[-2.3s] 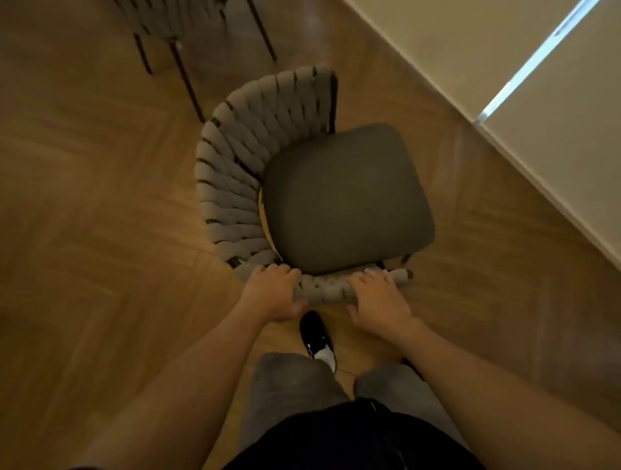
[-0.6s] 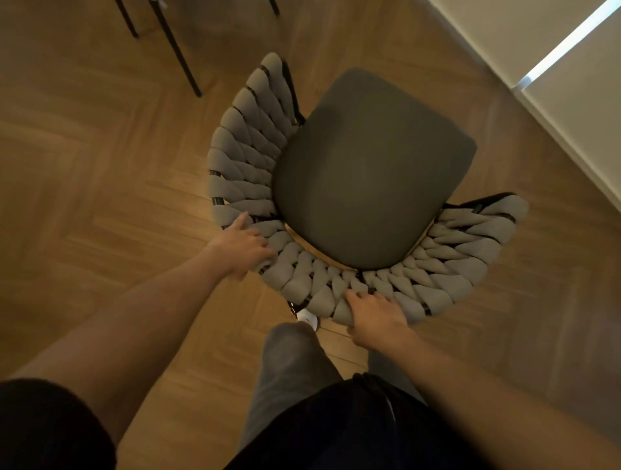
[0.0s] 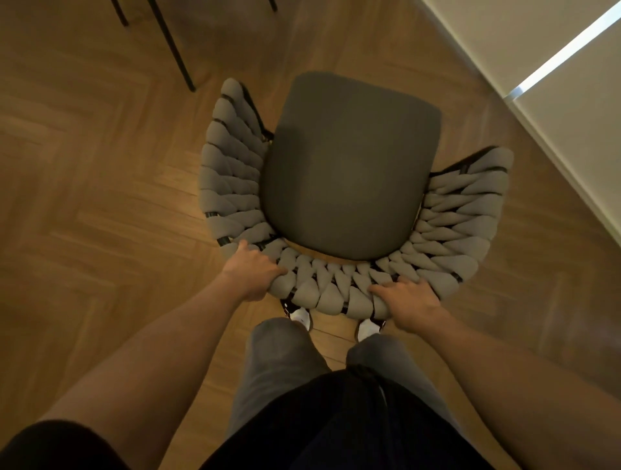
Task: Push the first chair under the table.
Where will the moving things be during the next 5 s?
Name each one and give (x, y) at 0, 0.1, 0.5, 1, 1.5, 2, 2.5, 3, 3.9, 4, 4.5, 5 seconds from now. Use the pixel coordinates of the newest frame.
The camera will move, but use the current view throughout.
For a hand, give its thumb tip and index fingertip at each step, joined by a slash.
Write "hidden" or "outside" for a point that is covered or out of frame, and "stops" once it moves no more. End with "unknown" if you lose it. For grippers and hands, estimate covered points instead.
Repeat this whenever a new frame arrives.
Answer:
woven-back chair with grey seat: (349, 189) (338, 187) (292, 181) (232, 183) (220, 210) (231, 230) (230, 231) (201, 239) (65, 283) (44, 290) outside outside
left hand: (267, 280)/(285, 265) (276, 291)/(292, 275) (289, 295)/(297, 272) (283, 276)/(277, 253) (316, 251)/(298, 236) (343, 233)/(334, 226) (319, 263)/(320, 273) (281, 273)/(283, 287) (94, 334)/(108, 345) (67, 341)/(83, 352) outside outside
right hand: (392, 312)/(372, 287) (405, 298)/(382, 278) (402, 232)/(374, 228) (347, 170)/(324, 180) (309, 128)/(297, 149) (294, 118)/(283, 142) (281, 130)/(279, 129) (242, 134)/(239, 132) (73, 189)/(79, 183) (45, 195)/(52, 189) outside outside

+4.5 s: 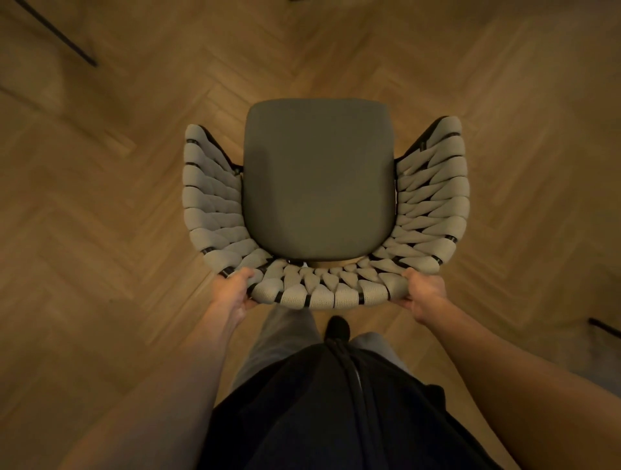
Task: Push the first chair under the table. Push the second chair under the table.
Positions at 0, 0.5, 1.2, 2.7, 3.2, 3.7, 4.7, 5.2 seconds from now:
woven-back chair with grey seat: (322, 200) (313, 111) (320, 10) outside outside outside hidden hidden
left hand: (255, 272)/(248, 268) (245, 152)/(239, 151) (267, 25)/(258, 35) outside outside outside outside outside
right hand: (401, 272)/(407, 269) (385, 158)/(392, 160) (395, 15)/(398, 23) outside outside (495, 21)/(487, 31) outside outside

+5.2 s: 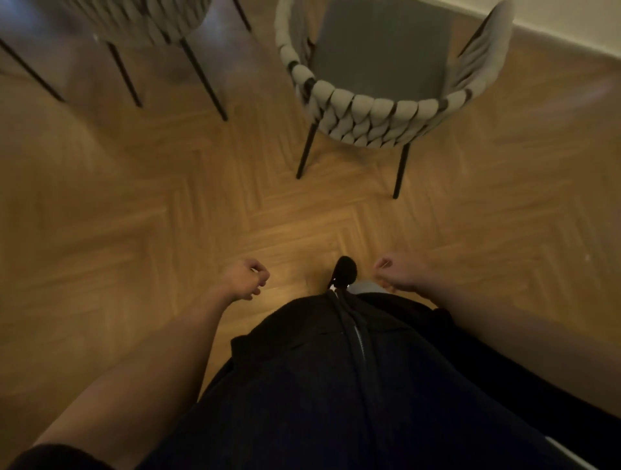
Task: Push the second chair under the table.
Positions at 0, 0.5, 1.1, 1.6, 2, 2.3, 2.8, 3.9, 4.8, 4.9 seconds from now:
woven-back chair with grey seat: (383, 73) (383, 73) (375, 70) (377, 80) (364, 76) (338, 78) (317, 86) (293, 148) (316, 163) (318, 154)
left hand: (266, 271)/(266, 275) (305, 145)/(304, 150) (321, 96)/(334, 90) (310, 95)/(324, 99) (321, 108)/(336, 105) (323, 113)/(333, 108) (351, 117)/(352, 109) (399, 104)/(381, 107) (428, 72)/(405, 86) (426, 67)/(413, 87)
right hand: (374, 272)/(373, 274) (396, 167)/(395, 169) (404, 110)/(409, 102) (432, 125)/(411, 114) (446, 104)/(420, 100) (434, 67)/(410, 74) (429, 31)/(404, 48) (349, 12)/(343, 41) (325, 14)/(325, 44) (324, 8)/(306, 32)

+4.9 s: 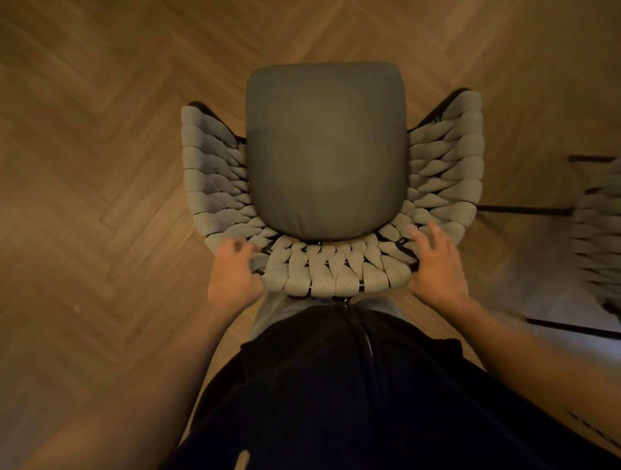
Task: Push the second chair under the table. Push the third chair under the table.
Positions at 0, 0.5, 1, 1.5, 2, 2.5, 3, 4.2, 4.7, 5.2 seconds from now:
woven-back chair with grey seat: (328, 176) (330, 173) (319, 100) (305, 3) outside outside outside outside outside outside
left hand: (257, 271)/(256, 245) (267, 262)/(244, 251) (262, 186)/(237, 177) (250, 93)/(228, 94) outside outside outside outside outside outside
right hand: (415, 271)/(411, 228) (403, 255)/(428, 257) (407, 180)/(427, 184) (389, 80)/(410, 91) outside outside outside outside outside outside

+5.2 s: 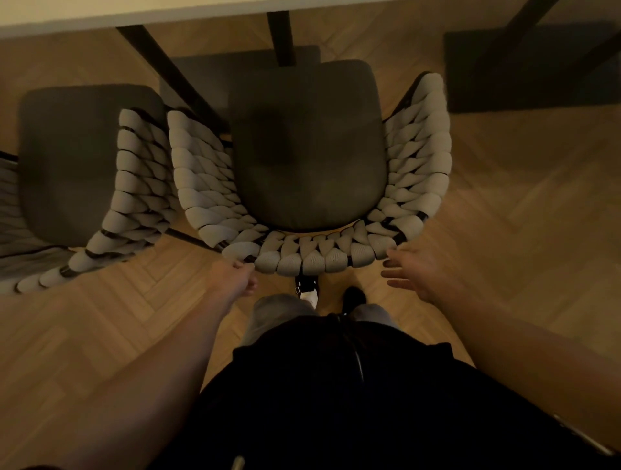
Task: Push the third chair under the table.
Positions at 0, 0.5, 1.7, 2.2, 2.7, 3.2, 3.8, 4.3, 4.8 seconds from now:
left hand: (251, 265)/(252, 274) (331, 272)/(330, 277) outside outside outside outside outside outside outside
right hand: (387, 251)/(388, 254) (415, 326)/(411, 325) outside outside outside outside outside outside outside

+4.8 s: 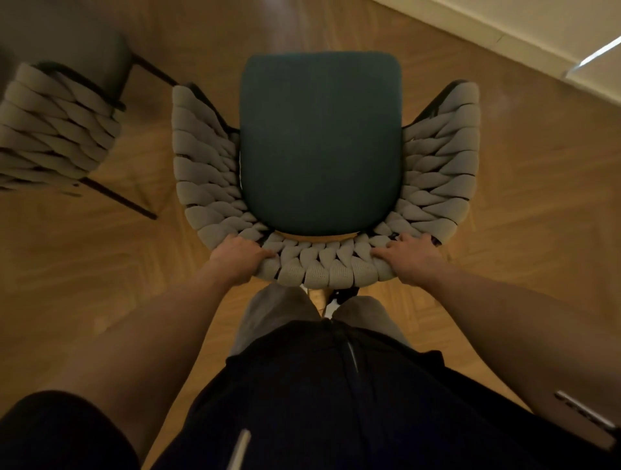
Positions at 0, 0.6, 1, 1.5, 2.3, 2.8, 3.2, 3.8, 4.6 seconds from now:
woven-back chair with teal seat: (323, 167) (298, 171) (287, 189) (268, 218) (296, 283) (308, 289) (309, 288) (300, 308) (264, 398)
left hand: (252, 258)/(277, 245) (284, 284)/(300, 260) (332, 300)/(336, 269) (357, 303)/(344, 273) (433, 269)/(397, 259) (449, 256)/(417, 260) (438, 256)/(444, 262) (416, 288)/(421, 296) (347, 431)/(353, 433)
right hand: (395, 262)/(374, 249) (411, 219)/(386, 215) (418, 184)/(393, 189) (381, 158)/(358, 174) (327, 165)/(326, 192) (325, 167)/(325, 200) (318, 188)/(302, 175) (299, 221)/(282, 210) (228, 363)/(215, 341)

